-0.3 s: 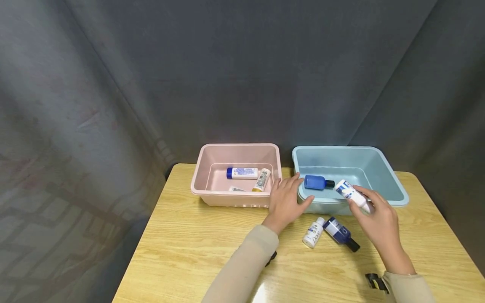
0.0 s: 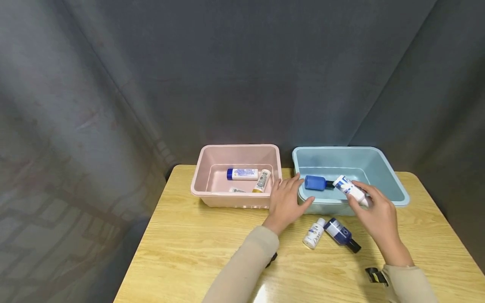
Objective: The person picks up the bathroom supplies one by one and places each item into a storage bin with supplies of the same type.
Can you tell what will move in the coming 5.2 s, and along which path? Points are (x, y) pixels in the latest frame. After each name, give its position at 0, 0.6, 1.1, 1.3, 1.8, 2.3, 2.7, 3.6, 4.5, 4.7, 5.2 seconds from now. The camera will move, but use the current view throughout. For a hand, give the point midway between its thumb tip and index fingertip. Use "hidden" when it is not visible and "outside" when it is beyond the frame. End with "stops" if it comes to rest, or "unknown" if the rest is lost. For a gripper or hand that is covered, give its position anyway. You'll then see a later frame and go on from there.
white bottle with blue markings: (350, 190) (342, 181) (338, 175) (336, 173) (325, 173) (325, 175) (322, 180) (324, 186) (321, 194) stops
right hand: (357, 191) (347, 182) (343, 175) (341, 173) (330, 173) (330, 174) (327, 179) (327, 184) (336, 179) (338, 179) (341, 183)

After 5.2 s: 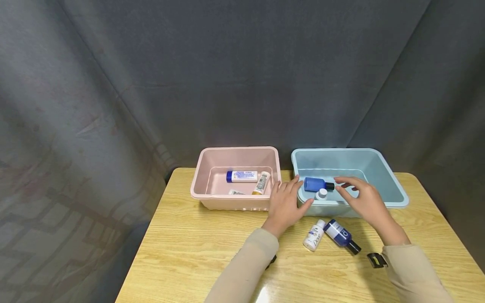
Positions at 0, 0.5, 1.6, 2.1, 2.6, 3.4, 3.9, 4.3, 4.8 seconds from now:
right hand: (340, 185) (348, 196) (357, 222) (359, 227) (358, 231) (352, 234) (348, 233) (346, 233) (341, 231)

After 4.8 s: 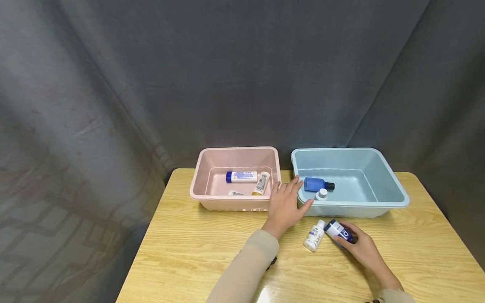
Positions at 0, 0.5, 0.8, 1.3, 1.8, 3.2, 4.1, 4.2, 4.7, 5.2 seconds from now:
navy bottle with white label and black cap: (341, 233) (341, 232) (341, 232) (344, 234) (347, 238) (351, 236) (354, 232) (354, 232) (355, 228) (355, 222)
right hand: (342, 231) (341, 231) (340, 230) (343, 233) (345, 237) (350, 236) (354, 232) (354, 232) (356, 228) (355, 224)

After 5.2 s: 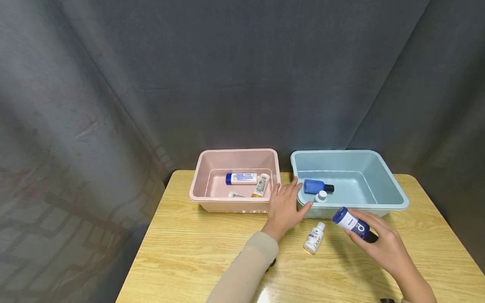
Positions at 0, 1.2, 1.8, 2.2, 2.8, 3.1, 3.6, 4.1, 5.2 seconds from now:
navy bottle with white label and black cap: (354, 224) (352, 206) (353, 196) (352, 191) (354, 184) (357, 179) (358, 179) (352, 181) (349, 190)
right hand: (355, 226) (352, 207) (353, 197) (352, 192) (355, 184) (359, 180) (358, 178) (351, 180) (348, 189)

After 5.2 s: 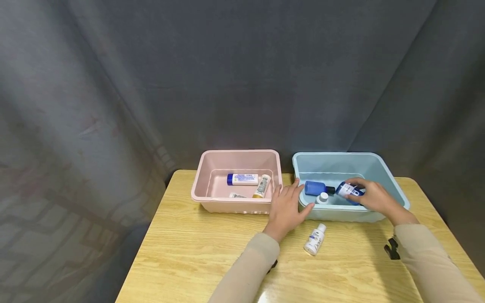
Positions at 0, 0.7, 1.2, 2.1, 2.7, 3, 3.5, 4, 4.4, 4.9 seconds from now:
navy bottle with white label and black cap: (351, 192) (351, 192) (343, 200) stops
right hand: (349, 191) (351, 190) (364, 183) (359, 194) (355, 209) (351, 217) (345, 227) (343, 233) (338, 238) (328, 241)

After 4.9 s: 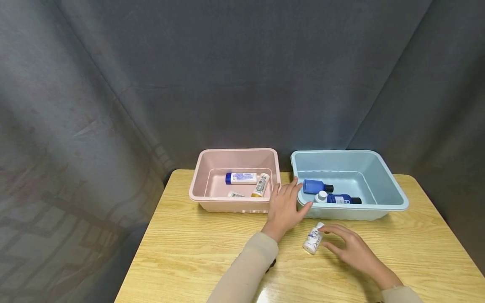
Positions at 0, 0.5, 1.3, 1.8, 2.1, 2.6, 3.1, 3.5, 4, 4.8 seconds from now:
small white Dove bottle: (313, 239) (313, 240) (310, 238) (310, 238) (310, 238) (309, 239) (310, 240) (315, 240) (324, 238) (345, 228)
right hand: (327, 240) (319, 241) (314, 243) (313, 240) (313, 241) (312, 242) (315, 242) (319, 243) (329, 241) (351, 233)

